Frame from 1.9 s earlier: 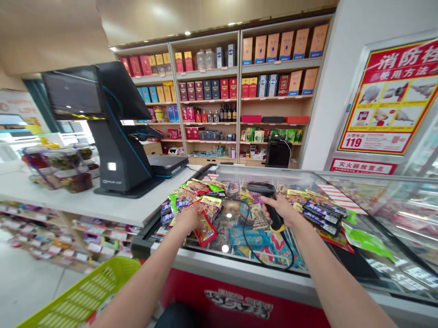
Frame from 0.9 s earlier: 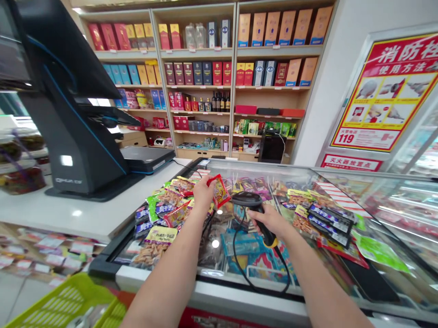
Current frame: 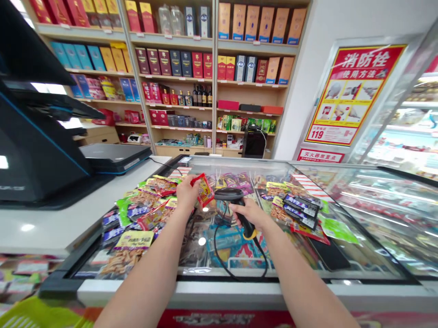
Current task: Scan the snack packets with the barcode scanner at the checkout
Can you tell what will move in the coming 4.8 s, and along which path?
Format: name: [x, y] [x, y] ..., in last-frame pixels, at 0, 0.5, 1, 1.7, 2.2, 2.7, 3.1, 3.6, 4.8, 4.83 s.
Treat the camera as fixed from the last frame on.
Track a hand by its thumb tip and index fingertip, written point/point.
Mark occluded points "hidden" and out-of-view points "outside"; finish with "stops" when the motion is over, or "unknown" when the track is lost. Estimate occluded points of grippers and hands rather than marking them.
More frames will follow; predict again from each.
black and yellow barcode scanner: [238, 206] [299, 202] [353, 215] [285, 209] [247, 213] [233, 200] [228, 207] [229, 206] [344, 216] [345, 216]
red snack packet: [203, 190] [268, 186] [311, 196] [310, 201] stops
clear snack packet with yellow top: [168, 210] [168, 210] [168, 210] [177, 211] [184, 212] [190, 193] [194, 178] [196, 178] [301, 183] [302, 183]
left hand: [199, 181]/[200, 179] [257, 179]/[259, 176] [295, 186]/[296, 176] [207, 198]/[201, 191] [184, 219]/[176, 211] unknown
right hand: [227, 206]/[233, 210] [286, 196]/[290, 203] [339, 204]/[340, 211] [273, 204]/[277, 208] [234, 209]/[240, 215] [222, 198]/[228, 205] [218, 204]/[226, 215] [218, 205]/[226, 216] [329, 204]/[332, 213] [333, 205]/[334, 213]

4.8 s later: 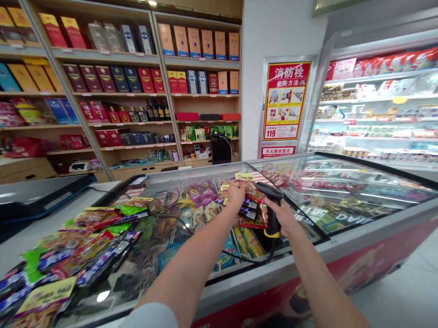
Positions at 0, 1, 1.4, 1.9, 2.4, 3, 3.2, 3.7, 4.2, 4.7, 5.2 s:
black and yellow barcode scanner: [272, 205] [224, 213] [194, 219] [197, 221] [190, 213] [191, 222] [189, 223] [191, 223] [211, 213] [263, 202] [262, 206]
black and purple snack packet: [98, 264] [108, 252] [98, 263] [104, 262] [139, 209] [144, 211] [145, 212] [146, 211] [183, 202] [239, 183] [242, 191]
left hand: [243, 186]/[238, 182] [133, 245]/[125, 241] [118, 273]/[110, 258] [115, 272]/[126, 247] [156, 206]/[150, 204] [150, 207]/[150, 207] [150, 207]/[150, 207] [151, 208]/[151, 207] [181, 201]/[183, 198] [234, 182]/[232, 179] [232, 189]/[228, 183]
right hand: [261, 198]/[266, 204] [213, 212]/[220, 215] [179, 223]/[190, 220] [182, 224]/[192, 222] [176, 216]/[188, 219] [178, 225]/[189, 229] [176, 227]/[188, 230] [177, 227]/[189, 229] [199, 212]/[207, 217] [251, 196]/[257, 201] [252, 200]/[255, 203]

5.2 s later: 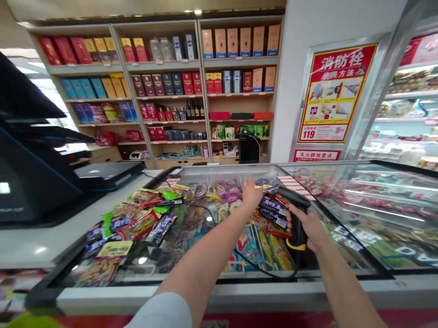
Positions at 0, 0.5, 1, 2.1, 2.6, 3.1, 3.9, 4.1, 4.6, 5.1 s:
black and yellow barcode scanner: [296, 213] [242, 210] [221, 219] [218, 218] [218, 218] [218, 219] [275, 210] [294, 211] [307, 214] [265, 214]
black and purple snack packet: [160, 230] [160, 230] [157, 233] [179, 195] [180, 196] [182, 196] [241, 187] [261, 184] [272, 204] [272, 204]
left hand: [260, 189]/[256, 182] [179, 218]/[172, 213] [173, 240]/[166, 230] [193, 193]/[191, 192] [191, 193]/[192, 191] [192, 193]/[192, 192] [248, 193]/[245, 190] [264, 188]/[263, 187] [264, 185]/[260, 186] [217, 196]/[215, 195]
right hand: [285, 204]/[287, 209] [230, 206]/[236, 211] [209, 216]/[216, 224] [205, 217]/[213, 221] [206, 217]/[215, 225] [206, 217]/[215, 226] [262, 204]/[269, 211] [281, 203]/[287, 211] [293, 205]/[298, 212] [253, 209]/[260, 215]

